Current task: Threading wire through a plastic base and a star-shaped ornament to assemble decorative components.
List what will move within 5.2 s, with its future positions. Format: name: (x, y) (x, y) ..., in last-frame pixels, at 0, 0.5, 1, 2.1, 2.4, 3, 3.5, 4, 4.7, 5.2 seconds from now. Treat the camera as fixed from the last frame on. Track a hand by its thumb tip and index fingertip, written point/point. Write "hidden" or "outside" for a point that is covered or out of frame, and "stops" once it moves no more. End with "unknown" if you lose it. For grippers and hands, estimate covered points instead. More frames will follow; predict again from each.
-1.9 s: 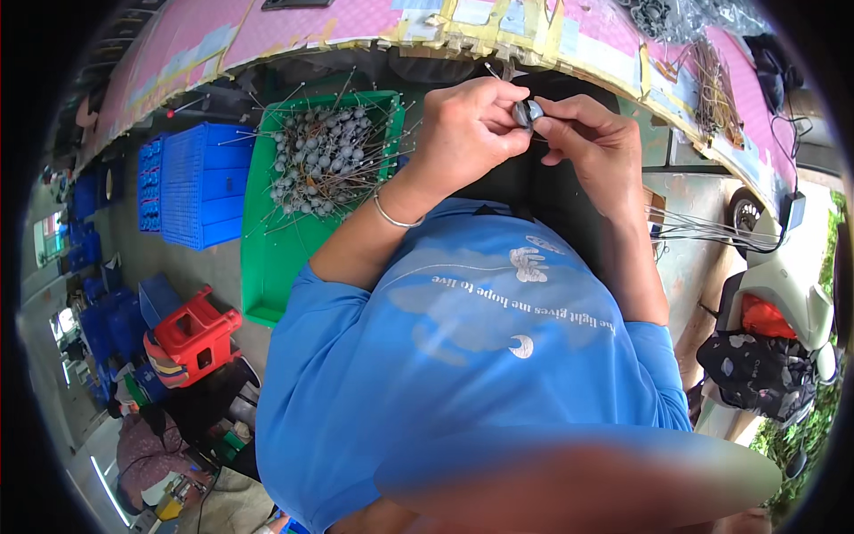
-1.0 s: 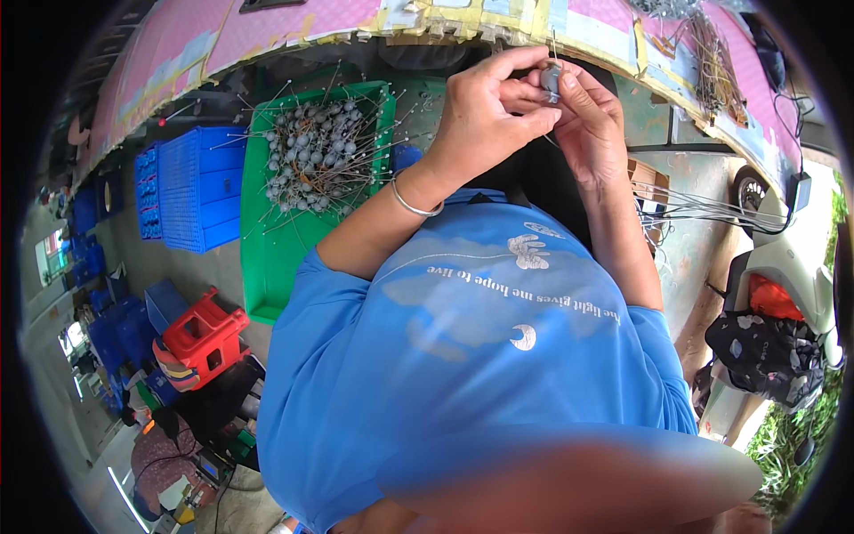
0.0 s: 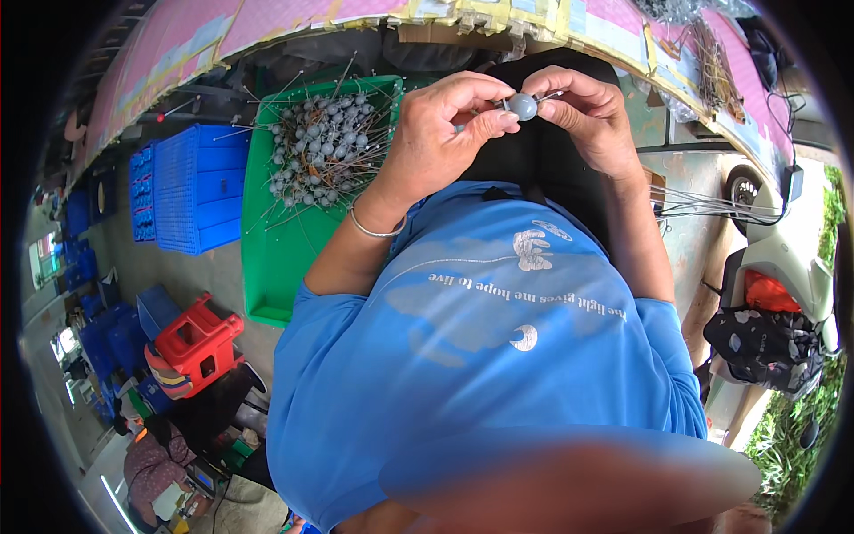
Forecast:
gray plastic ball with wire: (522, 107) (377, 98) hidden hidden hidden hidden hidden hidden hidden hidden
gray plastic base: hidden hidden hidden (539, 74) (532, 59) (544, 75) (547, 74) (573, 109) (577, 72) (559, 90)
thin wire with beaded ends: hidden hidden hidden (571, 64) (586, 85) (582, 99) (555, 117) (586, 173) (604, 122) (577, 143)
left hand: (511, 117)/(513, 96) (371, 114)/(363, 97) outside (535, 62)/(541, 54) (524, 63)/(535, 46) (543, 73)/(550, 51) (535, 63)/(549, 55) (565, 91)/(580, 94) (576, 90)/(580, 53) (558, 108)/(565, 77)
right hand: (543, 106)/(531, 95) (533, 93)/(521, 74) (664, 54)/(666, 46) (574, 71)/(575, 66) (578, 89)/(584, 87) (572, 104)/(578, 103) (556, 117)/(558, 112) (598, 74)/(574, 66) (579, 45)/(557, 38) outside

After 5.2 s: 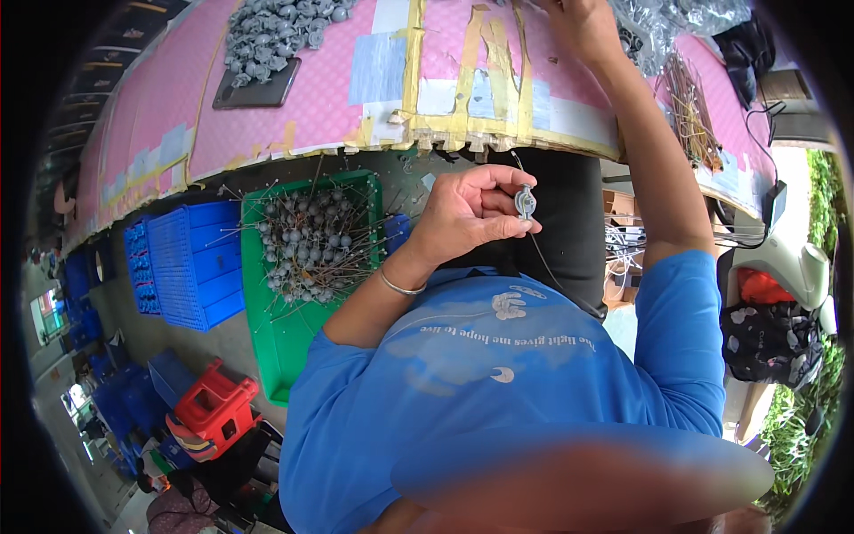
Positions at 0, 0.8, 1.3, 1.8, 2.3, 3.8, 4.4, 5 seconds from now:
gray plastic base: (524, 203) (501, 209) (504, 200) (506, 208) (535, 202) (349, 228) hidden hidden
thin wire with beaded ends: (543, 260) (540, 239) (510, 204) (476, 170) (540, 239) (396, 296) hidden hidden
gray plastic dome cap: hidden (526, 50) (519, 195) (514, 206) (540, 201) (352, 225) hidden hidden
left hand: (524, 226)/(531, 184) (510, 230)/(503, 189) (507, 221)/(501, 175) (505, 217)/(513, 190) (531, 223)/(538, 177) (346, 247)/(335, 230) (357, 54)/(348, 32) (421, 6)/(409, 6)
right hand: (540, 2)/outside (532, 55)/(527, 44) (533, 208)/(526, 183) (521, 218)/(515, 198) (550, 199)/(528, 184) (500, 215)/(485, 192) (637, 108)/(647, 106) (579, 116)/(566, 99)

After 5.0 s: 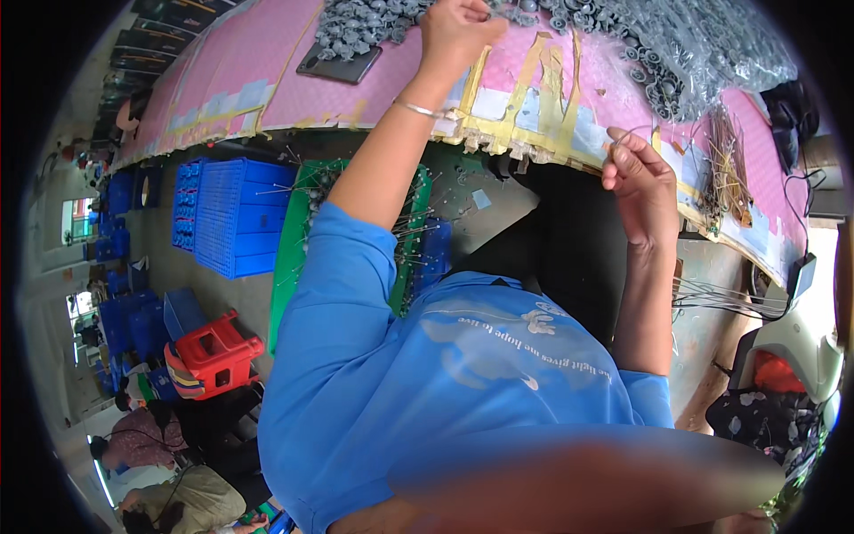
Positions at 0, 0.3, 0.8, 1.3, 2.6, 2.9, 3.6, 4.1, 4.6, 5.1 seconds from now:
gray plastic base: hidden (529, 156) (540, 182) (531, 187) (562, 226) (540, 208) (538, 231) (529, 238) (521, 194) (523, 209)
thin wire with beaded ends: (627, 133) (556, 146) (572, 189) (555, 228) (571, 273) (561, 272) (565, 263) (556, 286) (556, 221) (554, 202)
gray plastic dome cap: hidden hidden hidden hidden hidden hidden hidden (610, 58) (591, 96) (534, 209)
left hand: (502, 26)/(492, 24) (532, 161)/(534, 139) (529, 191)/(542, 160) (520, 185)/(536, 169) (556, 222)/(564, 209) (535, 227)/(548, 188) (534, 250)/(549, 219) (526, 259)/(537, 224) (522, 216)/(521, 176) (525, 227)/(525, 189)
right hand: (619, 147)/(612, 131) (563, 137)/(555, 126) (563, 206)/(563, 190) (552, 233)/(557, 217) (575, 191)/(566, 192) (554, 176)/(543, 174) (629, 53)/(630, 49) (611, 63)/(612, 54) (591, 106)/(595, 87) (547, 221)/(539, 203)

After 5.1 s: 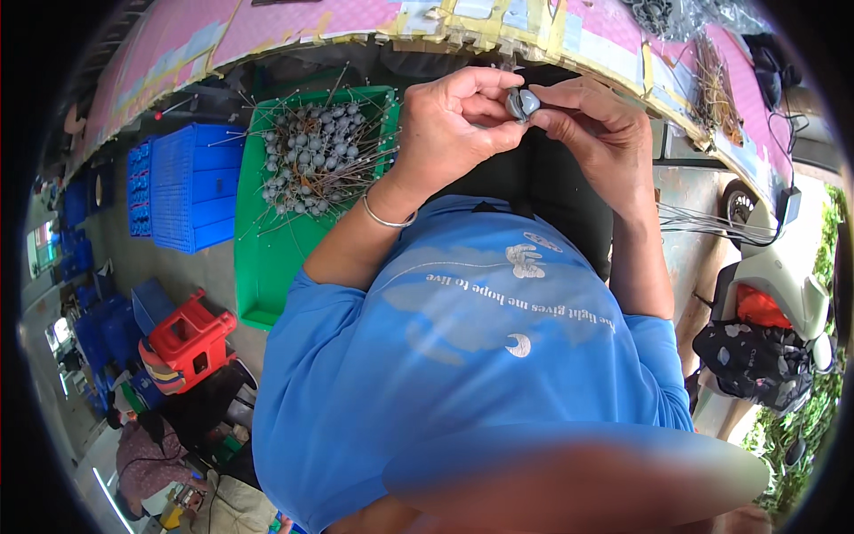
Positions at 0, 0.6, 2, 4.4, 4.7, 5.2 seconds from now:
gray plastic base: (515, 104) (539, 109) (495, 131) hidden hidden hidden
thin wire with beaded ends: (549, 95) (544, 72) (470, 200) hidden hidden hidden
gray plastic dome cap: (528, 101) (545, 108) (498, 130) hidden hidden hidden
gray plastic base: hidden hidden hidden (521, 78) (516, 89) (541, 127)
thin wire with beaded ends: hidden hidden hidden (513, 129) (505, 152) (506, 178)
left hand: (518, 124)/(516, 83) (532, 125)/(546, 82) (477, 146)/(476, 120) (516, 86)/(523, 58) (505, 79)/(520, 69) (531, 105)/(547, 104)
right hand: (544, 114)/(535, 94) (562, 104)/(541, 86) (528, 123)/(508, 111) (549, 121)/(538, 105) (533, 131)/(525, 116) (563, 91)/(547, 92)

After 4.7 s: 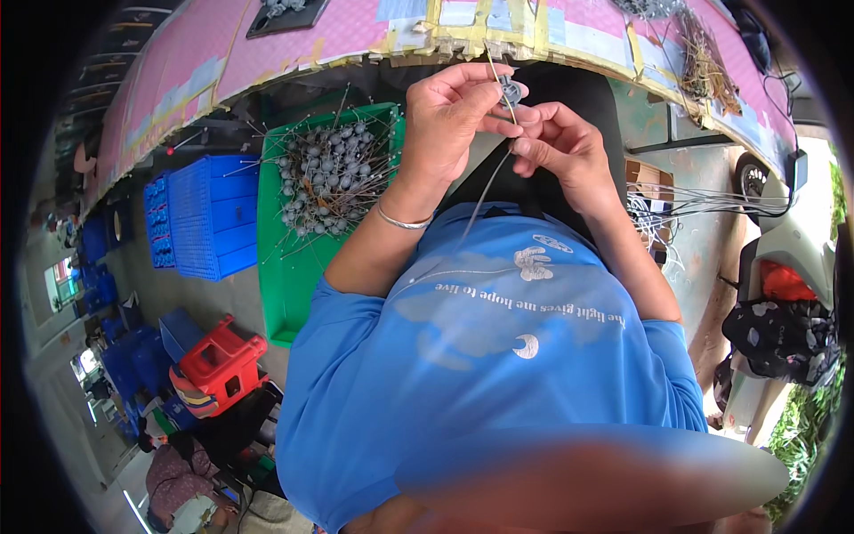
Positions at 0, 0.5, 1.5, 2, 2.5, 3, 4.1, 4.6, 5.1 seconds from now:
gray plastic base: (508, 92) (538, 125) (529, 126) (518, 105) (489, 85) (501, 99) (537, 99) (509, 107) (344, 121)
thin wire with beaded ends: (507, 155) (511, 180) (503, 166) (494, 134) (484, 101) (473, 69) (496, 175) (486, 180) (367, 102)
gray plastic dome cap: hidden hidden hidden outside (498, 77) (507, 96) (539, 97) (510, 105) (346, 119)
left hand: (496, 84)/(510, 72) (525, 105)/(541, 102) (529, 142)/(533, 113) (521, 123)/(518, 86) (496, 106)/(484, 63) (505, 110)/(501, 78) (533, 114)/(523, 94) (506, 128)/(493, 108) (343, 140)/(330, 123)
right hand: (532, 130)/(522, 117) (554, 87)/(539, 90) outside outside (513, 86)/(502, 67) (517, 105)/(512, 93) (568, 88)/(554, 76) (540, 92)/(521, 86) (551, 104)/(543, 85)

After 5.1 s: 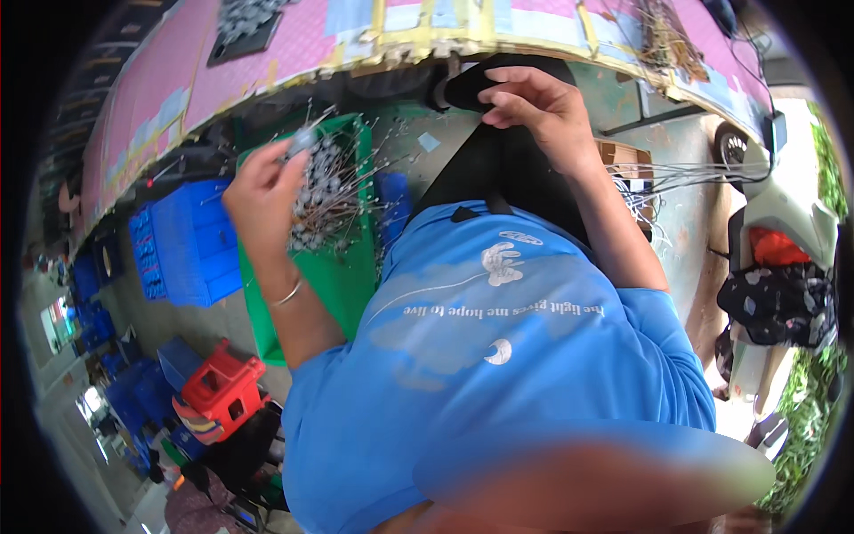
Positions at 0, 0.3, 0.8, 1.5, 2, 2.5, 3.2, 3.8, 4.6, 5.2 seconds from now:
gray plastic base: hidden hidden hidden outside (498, 81) (503, 88) (518, 120) (511, 102) (496, 117) (502, 146)
thin wire with beaded ends: hidden hidden hidden hidden (568, 77) (544, 104) (537, 193) (521, 163) (525, 192) (528, 223)
left hand: (303, 158)/(290, 143) (300, 119)/(278, 92) outside outside (502, 91)/(499, 61) (501, 94)/(503, 68) (504, 106)/(521, 95) (505, 102)/(511, 84) (498, 138)/(501, 101) (506, 166)/(506, 131)
right hand: (505, 94)/(495, 76) (645, 102)/(664, 93) (645, 81)/(641, 74) (675, 99)/(671, 95) (566, 99)/(567, 95) (539, 123)/(543, 120) (536, 85)/(513, 69) (522, 75)/(511, 78) outside outside

